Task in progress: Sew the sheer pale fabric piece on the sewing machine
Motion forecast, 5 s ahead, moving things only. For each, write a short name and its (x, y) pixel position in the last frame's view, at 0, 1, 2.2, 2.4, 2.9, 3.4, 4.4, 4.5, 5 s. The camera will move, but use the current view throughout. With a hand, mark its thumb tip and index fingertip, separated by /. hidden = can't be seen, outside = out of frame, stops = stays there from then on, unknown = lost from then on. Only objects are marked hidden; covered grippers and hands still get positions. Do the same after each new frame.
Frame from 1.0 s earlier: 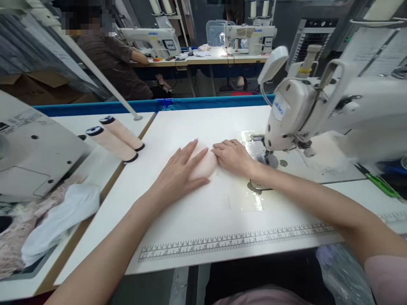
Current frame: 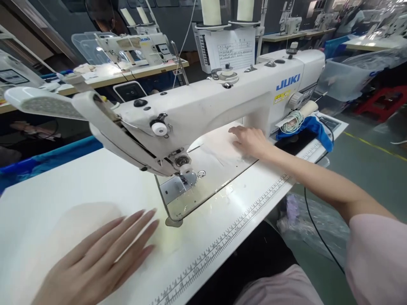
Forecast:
sheer pale fabric piece: (228, 144) (218, 281) (191, 226) (191, 226) (182, 231) (196, 216) (200, 209) stops
left hand: (155, 240)/(169, 226) (199, 220)/(202, 222) (180, 208)/(184, 207) (180, 209)/(185, 209) (177, 211)/(182, 204) (184, 208)/(181, 202) (192, 215)/(194, 203) stops
right hand: (239, 140)/(232, 136) (239, 233)/(249, 238) (185, 206)/(183, 201) (186, 207)/(183, 204) (188, 208)/(185, 212) (191, 198)/(193, 201) (186, 189)/(189, 189) (185, 190)/(189, 190) (187, 187)/(189, 188)

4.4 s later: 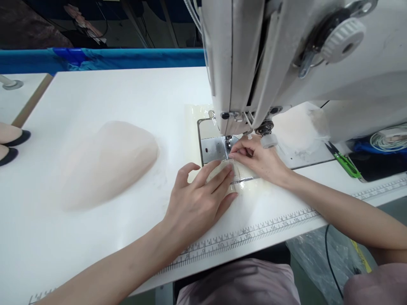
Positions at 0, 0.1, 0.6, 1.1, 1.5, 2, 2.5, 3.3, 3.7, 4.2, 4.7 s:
sheer pale fabric piece: (240, 185) (240, 184) (242, 186) (241, 186) (236, 177) (237, 173) (238, 171) (236, 177) (233, 170) (234, 152) (235, 174)
left hand: (234, 188)/(238, 176) (233, 187)/(237, 176) (235, 188)/(237, 177) (236, 188)/(237, 174) (233, 179)/(240, 165) (234, 175)/(235, 157) (235, 175)/(235, 156) (237, 206)/(230, 183) (212, 173)/(222, 181) (233, 158)/(219, 176) (227, 187)/(232, 182)
right hand: (230, 154)/(231, 156) (229, 155)/(231, 158) (230, 152)/(232, 155) (255, 140)/(252, 144) (247, 165)/(234, 157) (248, 159)/(239, 152) (247, 158)/(242, 154) (248, 180)/(242, 173) (247, 173)/(246, 174) (246, 153)/(242, 158) (246, 171)/(243, 178)

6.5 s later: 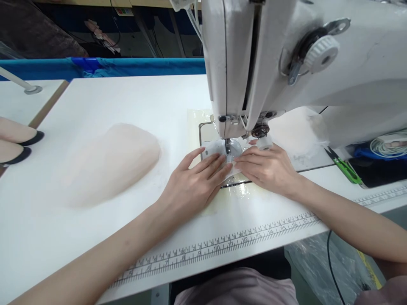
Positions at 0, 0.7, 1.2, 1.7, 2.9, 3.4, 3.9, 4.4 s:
sheer pale fabric piece: (228, 161) (227, 156) (226, 152) (225, 151) (228, 160) (230, 160) (228, 162) (230, 169)
left hand: (222, 176)/(234, 165) (223, 171)/(231, 160) (220, 165)/(232, 156) (220, 162)/(231, 155) (222, 167)/(230, 161) (230, 178)/(233, 159) (231, 177)/(232, 158) (224, 187)/(227, 176)
right hand: (241, 161)/(237, 166) (243, 157)/(235, 160) (240, 152)/(236, 155) (239, 151)/(237, 152) (241, 164)/(235, 162) (238, 160)/(234, 150) (239, 159)/(234, 149) (235, 186)/(238, 173)

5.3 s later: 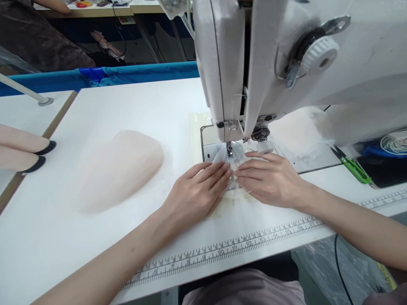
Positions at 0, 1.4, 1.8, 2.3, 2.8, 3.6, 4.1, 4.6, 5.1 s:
sheer pale fabric piece: (231, 168) (229, 161) (227, 159) (229, 159) (228, 154) (221, 170) (212, 206) (234, 211) (209, 190)
left hand: (226, 188)/(235, 173) (224, 180)/(235, 171) (227, 175)/(233, 161) (230, 185)/(231, 167) (229, 171)/(228, 153) (210, 173)/(212, 179) (215, 184)/(208, 195) (225, 194)/(223, 185) (199, 177)/(187, 176)
right hand: (243, 177)/(240, 184) (244, 169)/(236, 172) (245, 162)/(236, 165) (249, 164)/(238, 170) (245, 158)/(236, 159) (236, 185)/(227, 168) (233, 183)/(239, 194) (239, 190)/(241, 188) (240, 181)/(230, 170)

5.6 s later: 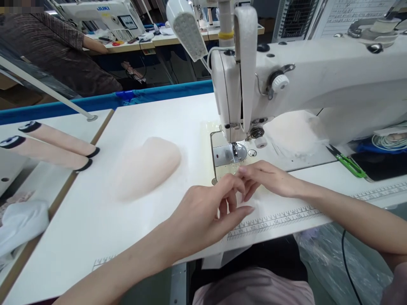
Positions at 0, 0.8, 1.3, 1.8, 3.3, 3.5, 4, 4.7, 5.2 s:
sheer pale fabric piece: (238, 216) (235, 198) (231, 208) (234, 202) (234, 197) (234, 197) (234, 196) (232, 200) (231, 203)
left hand: (242, 197)/(237, 195) (236, 173)/(229, 184) (233, 177)/(235, 179) (231, 178)/(227, 179) (230, 173)/(233, 173) (230, 172)/(232, 174) (230, 172)/(232, 174) (229, 172)/(226, 173) (232, 180)/(233, 181)
right hand: (236, 169)/(231, 192) (238, 175)/(237, 167) (237, 178)/(234, 170) (234, 175)/(236, 174) (238, 174)/(236, 174) (238, 173)/(235, 173) (237, 174)/(234, 171) (238, 175)/(234, 176) (247, 187)/(241, 185)

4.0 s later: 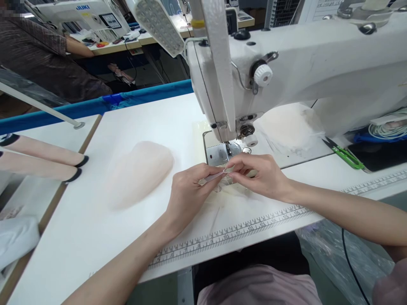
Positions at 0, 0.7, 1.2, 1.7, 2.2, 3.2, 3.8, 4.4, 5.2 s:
sheer pale fabric piece: (229, 199) (226, 203) (224, 207) (227, 205) (227, 224) (238, 197) (240, 194) (236, 195) (231, 199)
left hand: (223, 174)/(226, 175) (222, 175)/(219, 176) (225, 183)/(226, 184) (226, 184)/(229, 185) (228, 186)/(230, 190) (235, 180)/(237, 165) (235, 176)/(238, 159) (237, 183)/(234, 167) (237, 185)/(232, 167)
right hand: (231, 175)/(227, 173) (231, 177)/(227, 178) (240, 189)/(234, 187) (238, 192)/(234, 190) (232, 181)/(233, 183) (245, 165)/(235, 160) (248, 160)/(237, 156) (239, 157)/(234, 147) (231, 156)/(232, 159)

